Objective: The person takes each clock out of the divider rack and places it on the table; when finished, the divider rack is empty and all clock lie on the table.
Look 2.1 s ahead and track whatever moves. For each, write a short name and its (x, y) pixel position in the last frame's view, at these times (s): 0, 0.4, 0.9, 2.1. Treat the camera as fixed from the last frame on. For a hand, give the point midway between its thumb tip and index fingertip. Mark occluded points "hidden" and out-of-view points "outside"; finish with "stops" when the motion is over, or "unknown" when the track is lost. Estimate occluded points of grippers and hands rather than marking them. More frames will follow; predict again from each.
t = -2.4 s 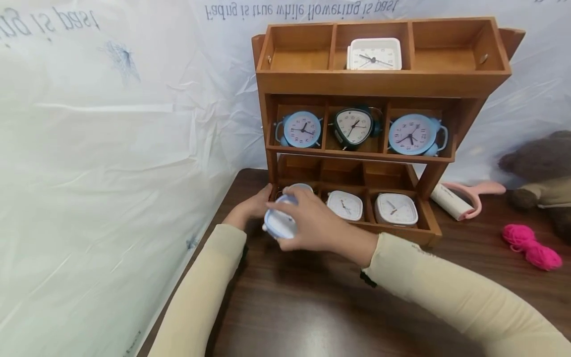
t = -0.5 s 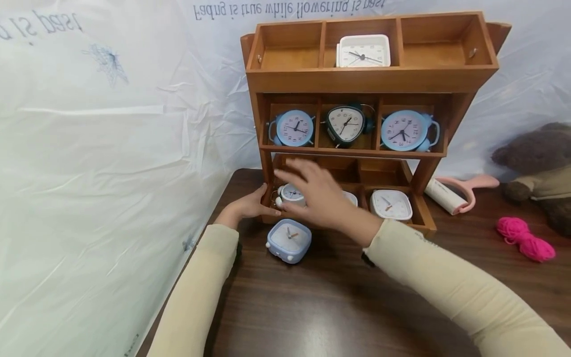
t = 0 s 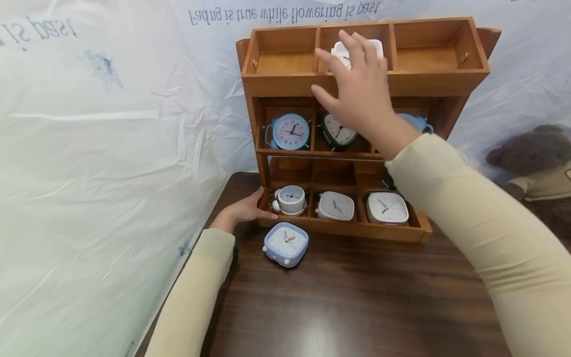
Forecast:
white square alarm clock with black hands: (357, 53) (351, 53) (347, 53) (350, 31)
right hand: (319, 62) (339, 36) (342, 47) (344, 9)

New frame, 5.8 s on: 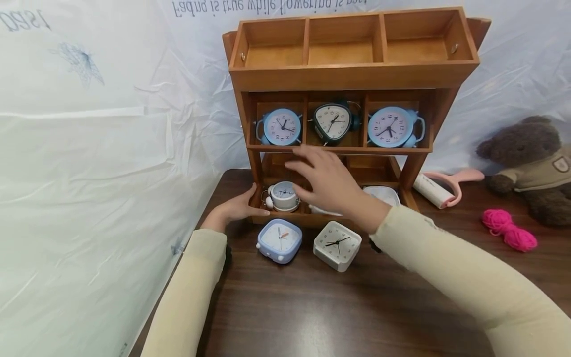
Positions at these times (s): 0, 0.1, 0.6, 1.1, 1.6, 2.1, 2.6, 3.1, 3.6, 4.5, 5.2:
light blue twin-bell alarm clock: (282, 127) (282, 127) (276, 127) (275, 128) (274, 125) (273, 120) (295, 141) (353, 200) (391, 237) (391, 251) (389, 250)
right hand: (291, 176) (283, 160) (265, 122) (269, 122) (268, 118) (268, 108) (285, 131) (346, 193) (384, 232) (382, 247) (373, 235)

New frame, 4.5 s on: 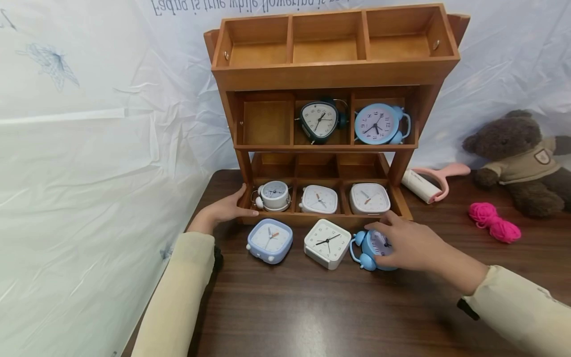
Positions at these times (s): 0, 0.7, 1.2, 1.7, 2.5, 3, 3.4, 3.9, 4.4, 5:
dark green triangular alarm clock: (319, 119) (319, 119) (319, 119) (317, 119) (316, 119) (316, 116) (316, 115) (321, 124) (345, 156) (400, 200)
right hand: (372, 245) (362, 232) (325, 155) (312, 118) (317, 114) (317, 111) (317, 109) (322, 117) (346, 155) (402, 199)

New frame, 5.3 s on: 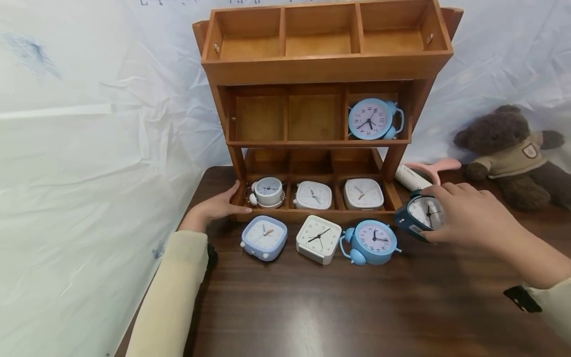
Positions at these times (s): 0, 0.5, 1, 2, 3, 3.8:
dark green triangular alarm clock: (423, 216) (433, 234) stops
right hand: (426, 215) (437, 232) (434, 231) (369, 138) (362, 113) (363, 101)

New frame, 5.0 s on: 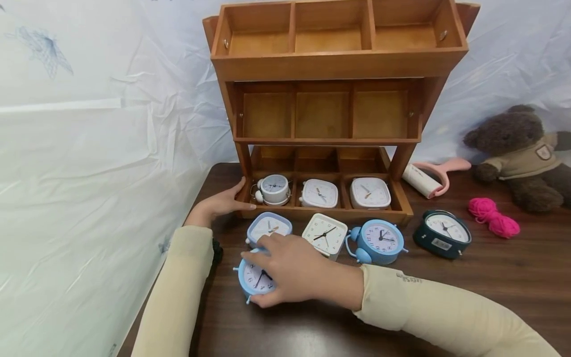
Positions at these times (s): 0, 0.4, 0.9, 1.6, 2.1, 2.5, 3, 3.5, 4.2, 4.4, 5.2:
light blue twin-bell alarm clock: (260, 275) (252, 289) (253, 288) (258, 282) stops
small white twin-bell alarm clock: (274, 188) (274, 188) (274, 188) (274, 188) (274, 188) (269, 188) (269, 190) (272, 181) (303, 213) (309, 234) (321, 280)
right hand: (247, 279) (238, 297) (240, 297) (234, 247) (253, 189) (261, 187) (265, 185) (265, 178) (294, 215) (300, 236) (314, 283)

